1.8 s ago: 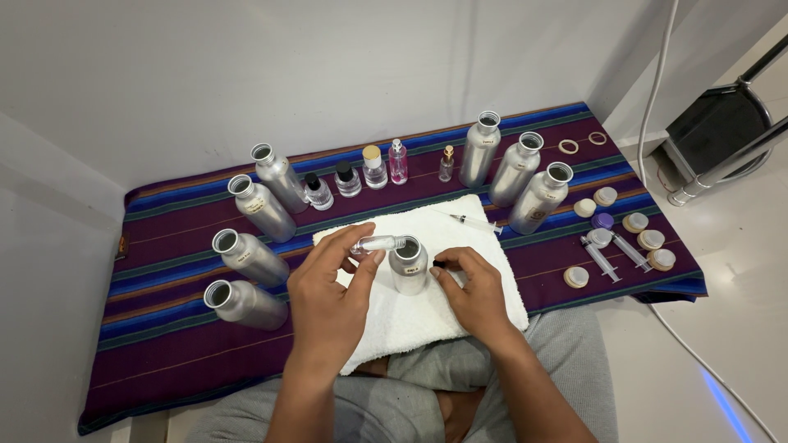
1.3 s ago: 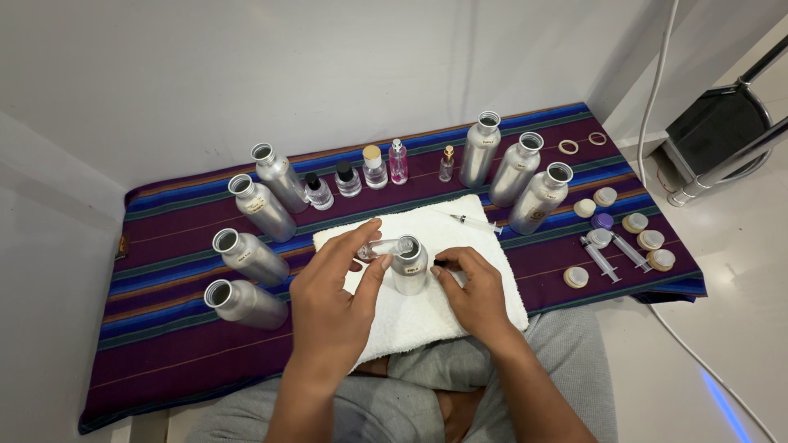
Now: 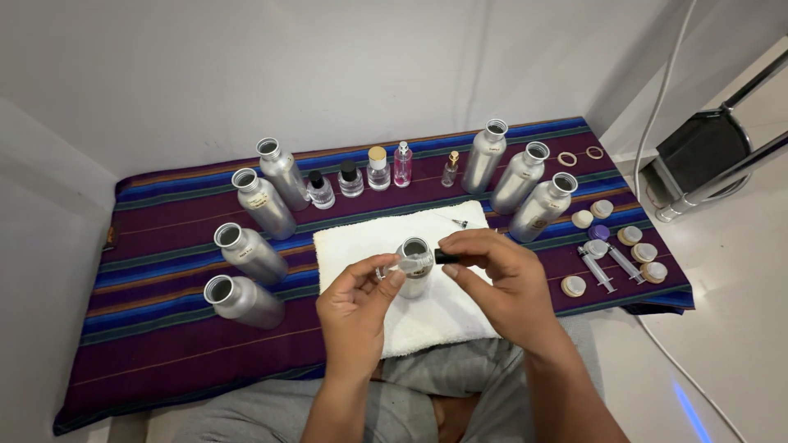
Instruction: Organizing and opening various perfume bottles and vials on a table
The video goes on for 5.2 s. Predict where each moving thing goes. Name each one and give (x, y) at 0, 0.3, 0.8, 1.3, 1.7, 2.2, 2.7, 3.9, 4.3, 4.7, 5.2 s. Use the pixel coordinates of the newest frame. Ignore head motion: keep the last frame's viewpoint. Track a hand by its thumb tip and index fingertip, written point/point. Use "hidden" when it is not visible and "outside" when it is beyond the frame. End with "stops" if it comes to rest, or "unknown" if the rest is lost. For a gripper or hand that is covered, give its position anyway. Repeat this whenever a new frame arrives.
small clear glass vial: (408, 263) (402, 275) (402, 280) (411, 291) (434, 143) (425, 172) stops
small black vial cap: (445, 256) (431, 266) (431, 274) (438, 284) (449, 131) (428, 156) stops
aluminium bottle with small label: (414, 271) (414, 271) (414, 271) (414, 271) (414, 271) (414, 271) (414, 271) (569, 246) stops
left hand: (400, 275)/(391, 257) (402, 286)/(390, 264) (402, 293)/(391, 272) (410, 307)/(396, 287) (364, 268)/(356, 250) (372, 269)/(368, 255) (371, 267)/(364, 255) (376, 265)/(360, 248) (417, 287)/(398, 266) (422, 288)/(403, 262) (409, 287)/(392, 254)
right hand: (447, 269)/(447, 251) (431, 266)/(427, 263) (438, 289)/(434, 260) (433, 294)/(434, 276) (442, 137)/(441, 118) (428, 165)/(424, 150) (397, 285)/(390, 224) (579, 241)/(589, 213) (484, 261)/(479, 246) (486, 257)/(481, 245) (401, 291)/(399, 257)

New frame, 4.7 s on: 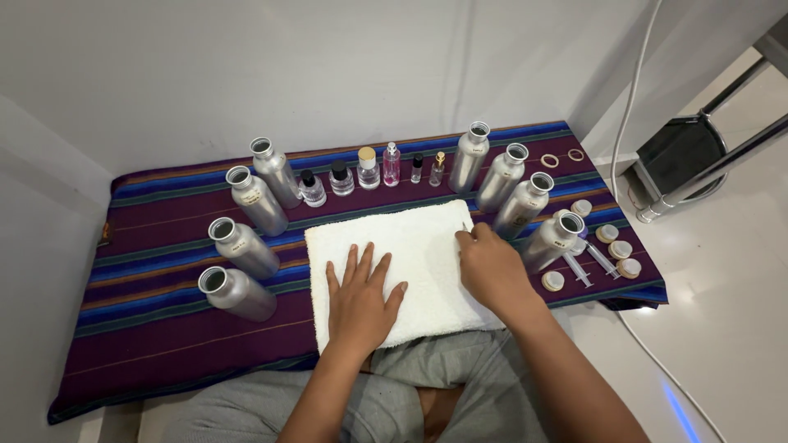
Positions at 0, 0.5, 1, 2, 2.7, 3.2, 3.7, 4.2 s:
left hand: (405, 283)/(388, 259) (392, 281)/(377, 251) (397, 298)/(380, 267) (394, 273)/(382, 244) (400, 292)/(375, 258) stops
right hand: (467, 255)/(463, 244) (385, 286)/(384, 254) (374, 266)/(383, 234) (394, 264)/(394, 236) stops

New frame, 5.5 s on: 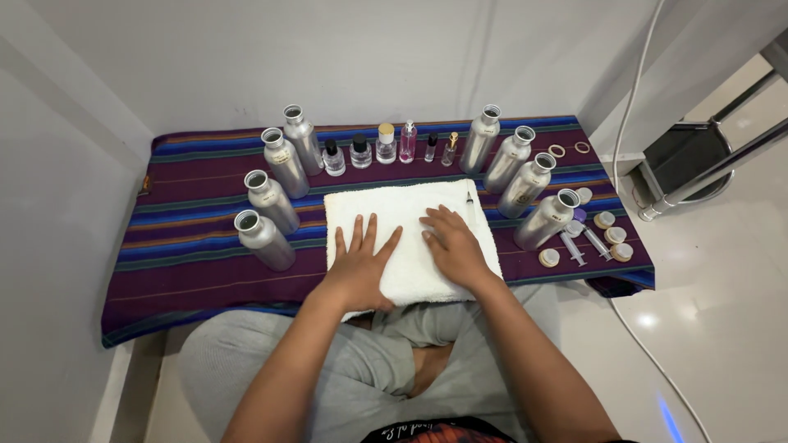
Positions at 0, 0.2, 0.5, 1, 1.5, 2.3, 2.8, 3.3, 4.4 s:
open aluminium bottle: (265, 240) (265, 240) (265, 240) (265, 240) (265, 240) (307, 237) (424, 225) (441, 219) (439, 218)
round glass perfume bottle with black cap: (334, 159) (334, 159) (334, 159) (334, 159) (334, 159) (334, 159) (334, 159) (334, 159) (359, 222)
left hand: (394, 305)/(399, 228) (376, 296)/(404, 242) (375, 297)/(404, 243) (369, 298)/(399, 248) (349, 285)/(342, 283) (331, 247)/(302, 223) (433, 259)/(404, 203) (393, 247)/(387, 230) (343, 203)/(348, 195)
right hand: (425, 235)/(419, 221) (424, 233)/(421, 220) (422, 235)/(421, 222) (417, 241)/(417, 225) (413, 244)/(415, 219) (410, 241)/(414, 215) (414, 237)/(428, 202) (426, 233)/(450, 201) (434, 244)/(463, 204)

